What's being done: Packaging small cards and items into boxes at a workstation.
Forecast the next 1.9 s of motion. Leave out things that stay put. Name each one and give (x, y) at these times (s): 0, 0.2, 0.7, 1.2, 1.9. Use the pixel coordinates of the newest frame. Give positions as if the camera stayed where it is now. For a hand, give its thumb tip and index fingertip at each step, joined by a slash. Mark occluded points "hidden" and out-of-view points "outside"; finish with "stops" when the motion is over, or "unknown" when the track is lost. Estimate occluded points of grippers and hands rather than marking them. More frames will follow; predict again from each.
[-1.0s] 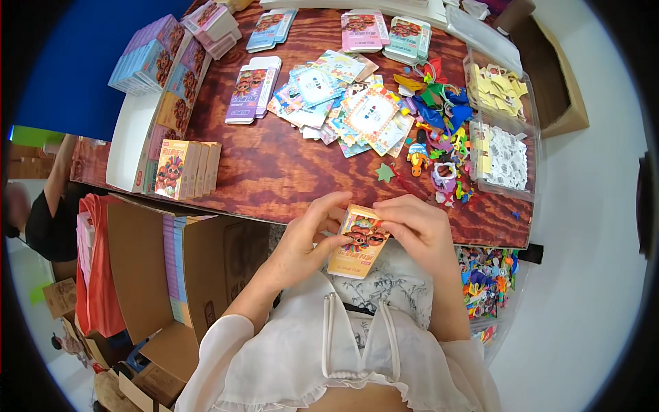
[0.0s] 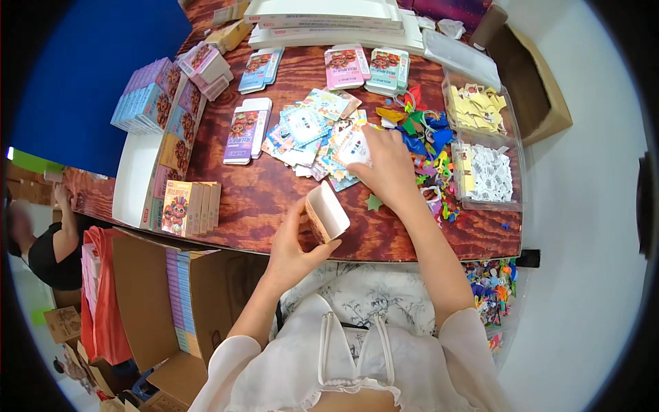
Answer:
small orange printed box: (326, 213) (324, 219) (326, 219) (325, 219) (318, 225)
white card with orange patterned border: (357, 147) (356, 150) (368, 160) (373, 184) (344, 223)
left hand: (336, 245)/(314, 197) (333, 249)/(311, 202) (330, 248)/(310, 205) (322, 241)/(306, 200) (311, 247)/(300, 201)
right hand: (354, 162)/(366, 131) (355, 173)/(363, 129) (372, 168)/(380, 128) (396, 175)/(399, 168) (372, 228)/(373, 225)

